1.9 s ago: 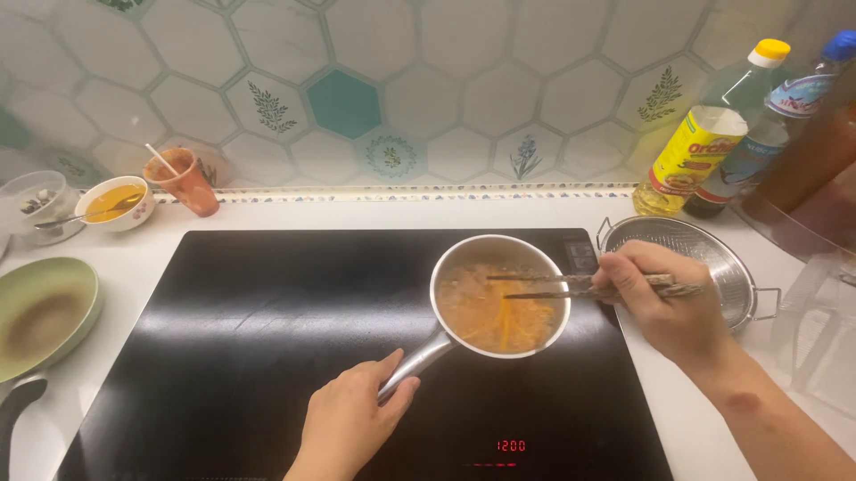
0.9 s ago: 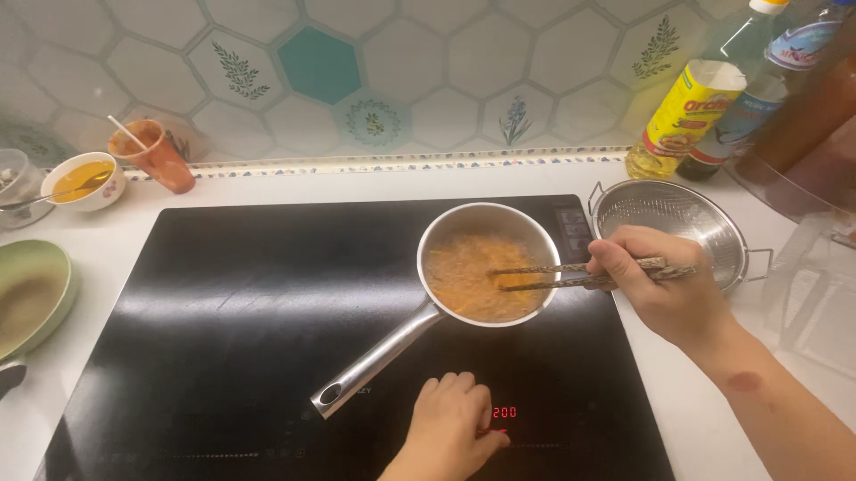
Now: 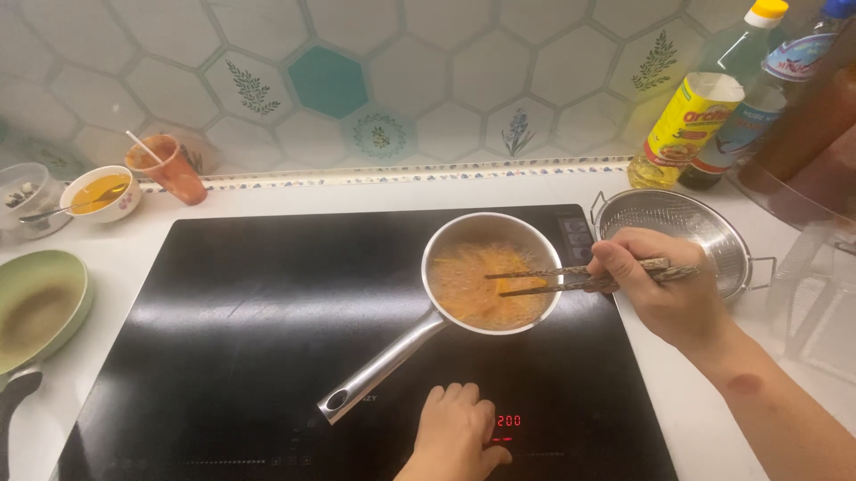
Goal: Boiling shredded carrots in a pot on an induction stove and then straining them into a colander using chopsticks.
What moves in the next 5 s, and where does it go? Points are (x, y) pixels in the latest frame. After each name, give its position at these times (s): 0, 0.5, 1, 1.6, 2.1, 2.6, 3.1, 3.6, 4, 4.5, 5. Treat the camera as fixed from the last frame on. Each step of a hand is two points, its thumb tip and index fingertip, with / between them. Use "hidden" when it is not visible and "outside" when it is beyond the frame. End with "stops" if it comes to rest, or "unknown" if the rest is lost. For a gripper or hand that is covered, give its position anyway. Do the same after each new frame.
pair of patterned chopsticks: (591, 278) (603, 259) (568, 276) (578, 263) (563, 280) (584, 265) (552, 281) (559, 295) (584, 270) (592, 259) (560, 274)
left hand: (506, 463)/(481, 442) (497, 421)/(465, 415) (401, 358)/(390, 341) (401, 360)/(390, 339) (401, 358)/(388, 337) stops
right hand: (602, 248)/(599, 269) (620, 236)/(615, 250) (584, 260)/(575, 271) (590, 255)/(583, 260) (574, 270)/(571, 274) (590, 255)/(589, 262) (553, 275)/(559, 275) (542, 272)/(553, 283) (595, 239)/(586, 261) (606, 231)/(596, 242) (569, 253)/(568, 267)

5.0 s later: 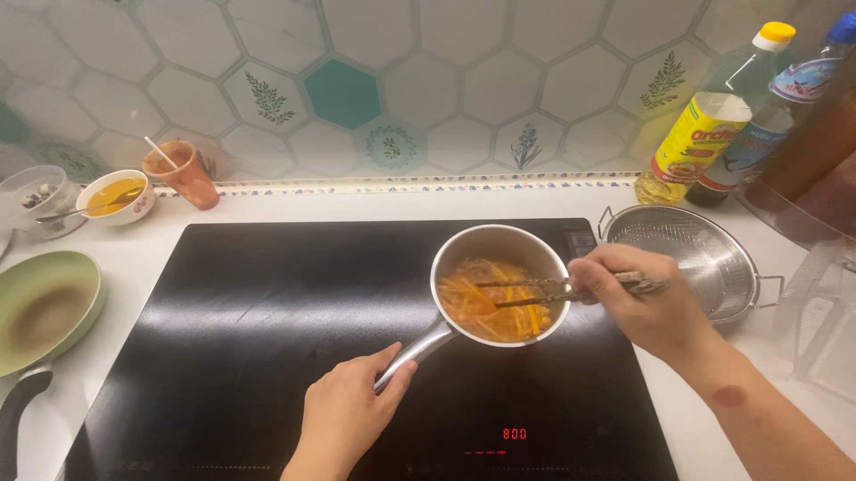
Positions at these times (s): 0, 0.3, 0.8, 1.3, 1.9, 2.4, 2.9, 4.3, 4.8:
pair of patterned chopsticks: (570, 289) (545, 314) (569, 283) (591, 269) (559, 308) (595, 279) (604, 281) (548, 306) (622, 255)
right hand: (579, 269)/(578, 282) (552, 298)/(551, 306) (573, 271)/(576, 278) (593, 251)/(596, 260) (559, 290)/(561, 295) (594, 257)/(596, 265) (605, 256)/(604, 265) (555, 288)/(553, 299) (654, 211)/(633, 237)

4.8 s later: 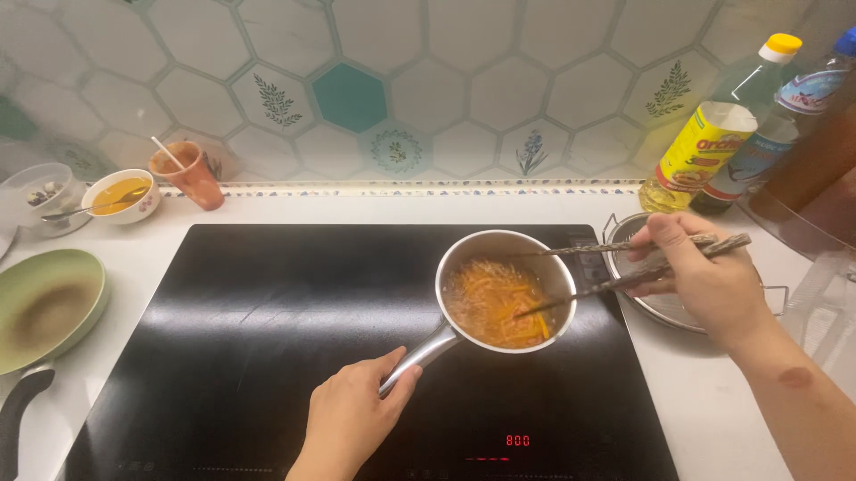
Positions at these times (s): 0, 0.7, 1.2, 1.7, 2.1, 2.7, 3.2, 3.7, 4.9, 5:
pair of patterned chopsticks: (629, 262) (551, 322) (590, 293) (593, 285) (605, 274) (560, 313) (591, 299) (578, 322) (566, 285) (546, 301)
right hand: (661, 219)/(639, 244) (547, 303)/(551, 306) (628, 249)/(590, 285) (658, 235)/(612, 272) (625, 242)/(604, 266) (574, 311)/(567, 308) (603, 294)/(592, 293) (593, 312)/(583, 316) (561, 288)/(559, 279) (541, 307)/(537, 298)

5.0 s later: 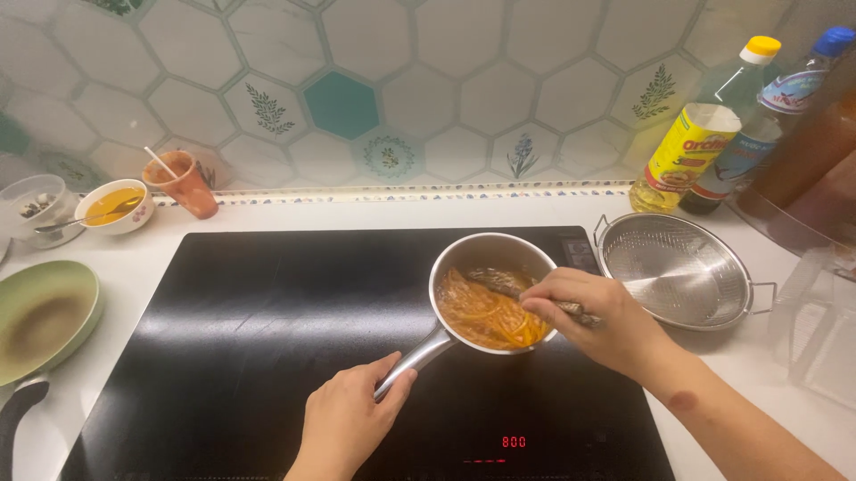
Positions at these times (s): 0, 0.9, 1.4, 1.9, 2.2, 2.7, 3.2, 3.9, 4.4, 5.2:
pair of patterned chopsticks: (538, 302) (591, 284) (574, 301) (601, 287) (563, 314) (536, 312) (566, 292) (559, 294) (544, 286) (584, 281)
right hand: (532, 308)/(529, 299) (591, 270)/(591, 271) (589, 280)/(578, 293) (609, 265)/(599, 272) (564, 297)/(559, 306) (541, 304)/(536, 306) (575, 273)/(562, 277) (544, 283)/(552, 283) (525, 291)/(531, 286) (584, 262)/(581, 276)

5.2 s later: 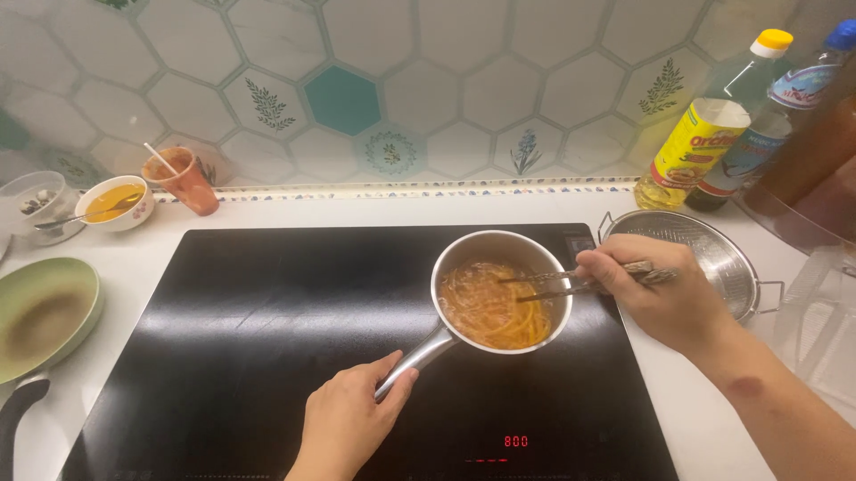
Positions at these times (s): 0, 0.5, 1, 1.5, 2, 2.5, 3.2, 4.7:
pair of patterned chopsticks: (588, 281) (589, 285) (572, 296) (578, 302) (587, 298) (570, 284) (548, 295) (574, 303)
right hand: (588, 262)/(585, 276) (591, 265)/(586, 275) (571, 285)/(569, 289) (570, 279)/(569, 286) (587, 274)/(587, 288) (564, 279)/(564, 275) (545, 287)/(549, 288) (581, 281)/(572, 291)

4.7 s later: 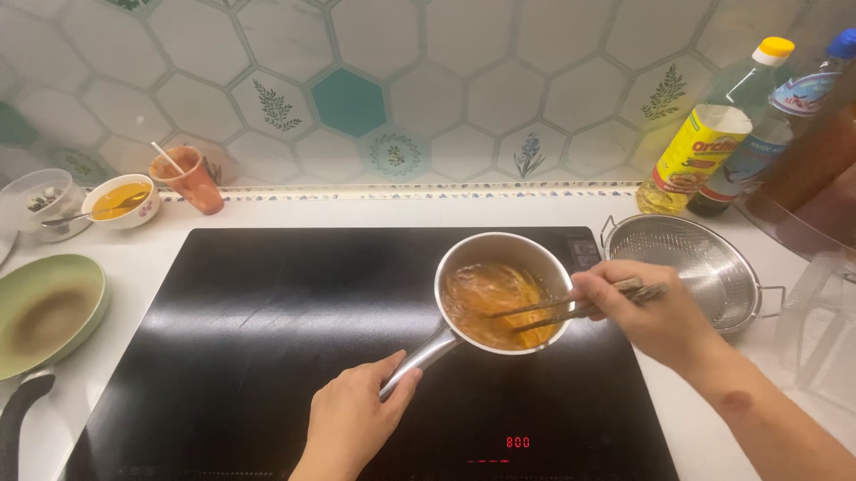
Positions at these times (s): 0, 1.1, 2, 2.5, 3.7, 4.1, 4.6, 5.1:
pair of patterned chopsticks: (578, 305) (586, 307) (595, 292) (617, 279) (597, 308) (609, 315) stops
left hand: (414, 373)/(400, 354) (415, 374)/(400, 352) (415, 375)/(401, 353) (415, 376)/(401, 355) (415, 375)/(400, 353) (416, 379)/(400, 353) (499, 456)/(484, 444) (523, 475)/(498, 464)
right hand: (584, 282)/(576, 293) (578, 279)/(560, 286) (658, 240)/(619, 279) (660, 235)/(628, 272) (605, 292)/(596, 300) (621, 290)/(611, 304) (608, 296)/(605, 303) (619, 298)/(613, 306)

